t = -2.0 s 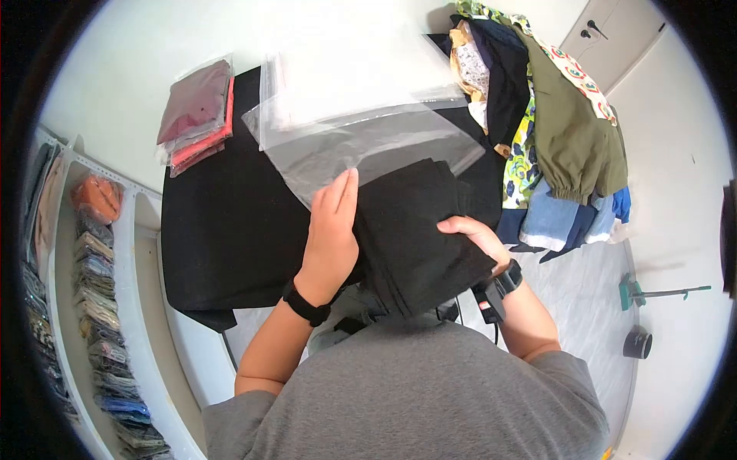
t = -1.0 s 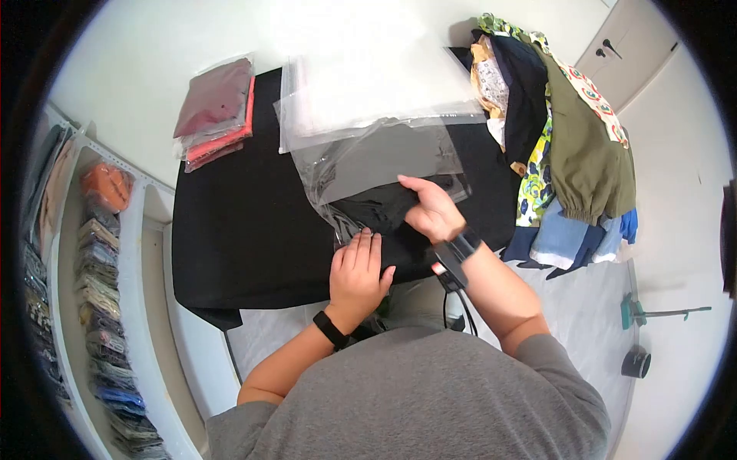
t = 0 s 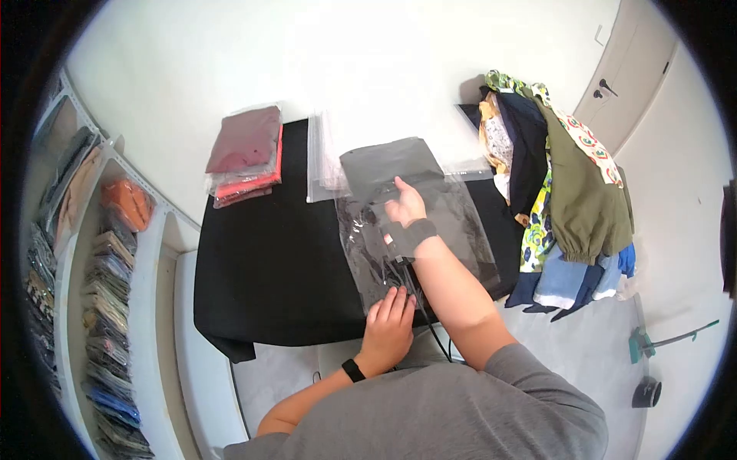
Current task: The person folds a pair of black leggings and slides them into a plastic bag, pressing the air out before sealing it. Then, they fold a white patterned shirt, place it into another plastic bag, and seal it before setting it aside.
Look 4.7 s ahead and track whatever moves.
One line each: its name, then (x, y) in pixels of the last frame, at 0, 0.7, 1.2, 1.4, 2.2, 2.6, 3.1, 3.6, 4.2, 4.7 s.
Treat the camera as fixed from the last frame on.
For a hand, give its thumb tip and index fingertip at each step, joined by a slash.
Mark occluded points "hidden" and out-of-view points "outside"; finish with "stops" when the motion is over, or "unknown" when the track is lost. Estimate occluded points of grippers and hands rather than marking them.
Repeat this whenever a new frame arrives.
folded black leggings: (389, 175) (393, 186) (397, 206) (393, 221) (393, 228) (380, 219) (390, 247) (384, 252) (377, 250) (377, 250)
clear plastic bag: (409, 224) (406, 240) (406, 260) (402, 279) (399, 196) (382, 202) (389, 240) (382, 246) (376, 244) (376, 244)
left hand: (407, 325)/(410, 299) (335, 322)/(333, 315) (326, 279)/(323, 294) (310, 301)/(312, 289) (278, 150)/(297, 162) (268, 161)/(289, 175) (312, 280)/(326, 295) (315, 278)/(313, 290) (377, 270)/(381, 237) unknown
right hand: (394, 183)/(388, 184) (491, 331)/(468, 331) (475, 262)/(479, 272) (489, 279)/(486, 269) (500, 148)/(480, 156) (485, 148)/(472, 164) (469, 259)/(460, 273) (468, 252)/(472, 244) (392, 276)/(387, 249) (400, 273)/(391, 245)

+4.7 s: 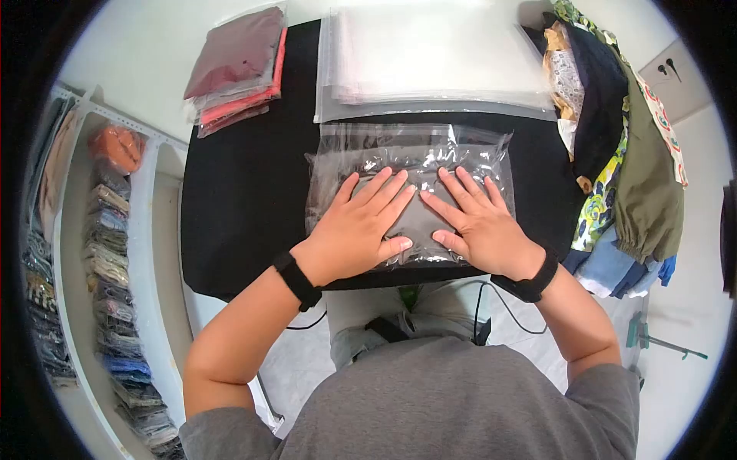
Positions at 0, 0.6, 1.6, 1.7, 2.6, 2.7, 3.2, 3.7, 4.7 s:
folded black leggings: (412, 209) (412, 209) (412, 209) (412, 209) (418, 203) (419, 211) (389, 243) (392, 217) (392, 206)
clear plastic bag: (411, 198) (411, 198) (411, 198) (411, 198) (411, 191) (415, 199) (388, 241) (392, 221) (391, 212)
right hand: (437, 235)/(429, 195) (442, 236)/(430, 192) (447, 221)/(423, 178) (453, 230)/(429, 184) (491, 252)/(487, 204) (493, 256)/(491, 205) (516, 172)/(508, 190) (484, 197)/(474, 205) (476, 139)/(479, 157)

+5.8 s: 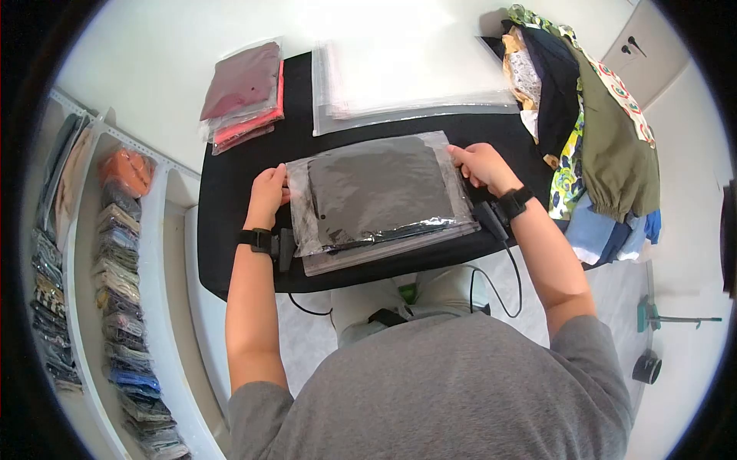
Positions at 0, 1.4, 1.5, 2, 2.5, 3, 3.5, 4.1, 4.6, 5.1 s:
folded black leggings: (380, 194) (382, 202) (381, 202) (377, 202) (343, 165) (223, 74) (227, 68) stops
clear plastic bag: (380, 201) (383, 206) (381, 207) (377, 208) (343, 169) (221, 77) (225, 72) stops
white rainbow-print shirt: (623, 99) (623, 99) (623, 99) (623, 99) (623, 99) (623, 99) (623, 99) (623, 99) (623, 99) (639, 88)
left hand: (283, 163)/(290, 177) (304, 200)/(308, 216) (303, 199)/(307, 216) (292, 196)/(313, 202) (272, 183)/(280, 159) (220, 95)/(226, 97) (216, 89)/(219, 91) (305, 134)/(307, 148) (332, 151)/(330, 167) (332, 151)/(329, 167)
right hand: (446, 153)/(457, 171) (440, 160)/(455, 171) (439, 164)/(450, 171) (442, 171)/(446, 156) (451, 130)/(444, 129) (492, 194)/(487, 190) (488, 199)/(484, 197) (490, 202)/(486, 197) (626, 109)/(633, 110) (610, 92)/(617, 51)

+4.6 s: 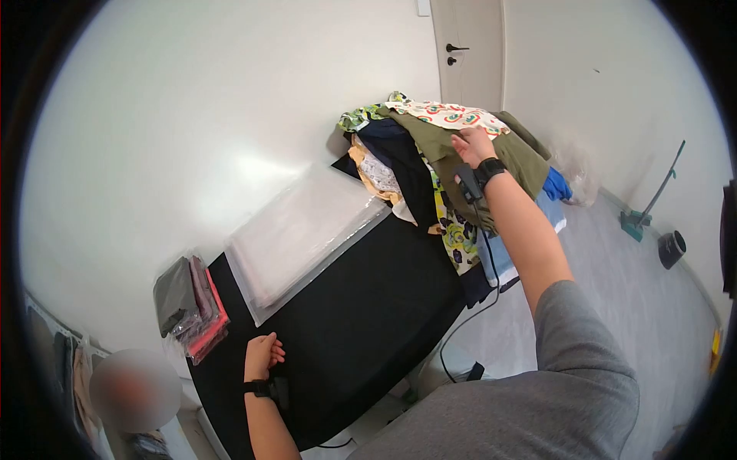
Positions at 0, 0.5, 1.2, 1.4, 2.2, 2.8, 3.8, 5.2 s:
white rainbow-print shirt: (451, 116) (425, 132) (376, 317) (377, 313) (379, 297) (306, 326) (352, 320) (327, 342)
left hand: (273, 333)/(278, 345) (273, 333)/(278, 345) (297, 322)/(300, 325) (329, 298)/(324, 290) (302, 249)/(300, 247) (141, 360)/(134, 343) (277, 237)/(266, 227) (216, 365)/(213, 368)
right hand: (460, 132)/(469, 122) (388, 180)/(378, 134) (429, 237)/(428, 232) (458, 216)/(456, 207) (491, 217)/(491, 219) (513, 185)/(481, 181) (507, 311)/(504, 316) (305, 215)/(304, 213)

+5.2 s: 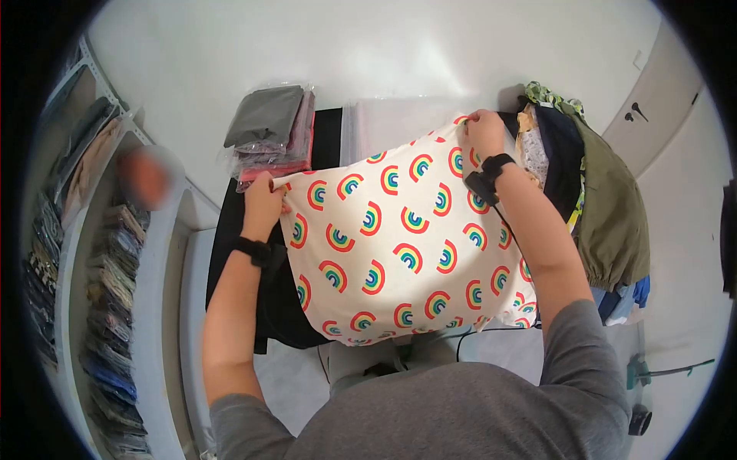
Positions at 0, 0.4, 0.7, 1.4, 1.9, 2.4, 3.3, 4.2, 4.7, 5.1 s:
white rainbow-print shirt: (397, 242) (406, 251) (416, 248) (419, 268) (412, 276) (409, 254) (412, 242) (407, 240) (406, 243) (406, 236)
left hand: (280, 190)/(276, 191) (292, 208)/(279, 199) (289, 313)/(291, 319) (362, 359)/(358, 338) (354, 379)/(354, 356) (308, 335)/(325, 331) (331, 318)/(328, 309) (261, 231)/(256, 234) (304, 206)/(299, 195) (297, 195)/(292, 189)
right hand: (471, 124)/(468, 122) (465, 159)/(467, 152) (556, 254)/(553, 253) (530, 310)/(524, 301) (556, 299)/(546, 290) (562, 242)/(552, 240) (528, 246)/(527, 245) (518, 189)/(517, 180) (447, 163)/(446, 143) (473, 165)/(471, 148)

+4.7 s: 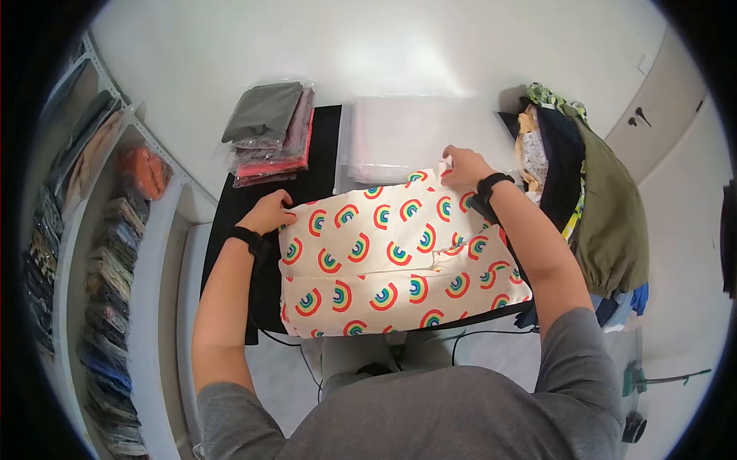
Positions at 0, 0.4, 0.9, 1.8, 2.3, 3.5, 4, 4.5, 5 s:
white rainbow-print shirt: (397, 259) (395, 255) (398, 287) (403, 285) (387, 251) (418, 256) (418, 255) (418, 255) (430, 250)
left hand: (293, 220)/(288, 207) (282, 213)/(277, 206) (289, 333)/(295, 324) (295, 276)/(285, 278) (282, 244)/(274, 257) (412, 233)/(410, 223) (400, 286)/(403, 263) (361, 256)/(347, 240) (410, 238)/(420, 233)
right hand: (445, 179)/(445, 156) (471, 186)/(471, 166) (507, 293)/(505, 283) (496, 220)/(501, 225) (484, 262)/(490, 234) (502, 276)/(503, 273) (499, 279)/(500, 274) (411, 307)/(411, 275) (432, 285)/(444, 255)

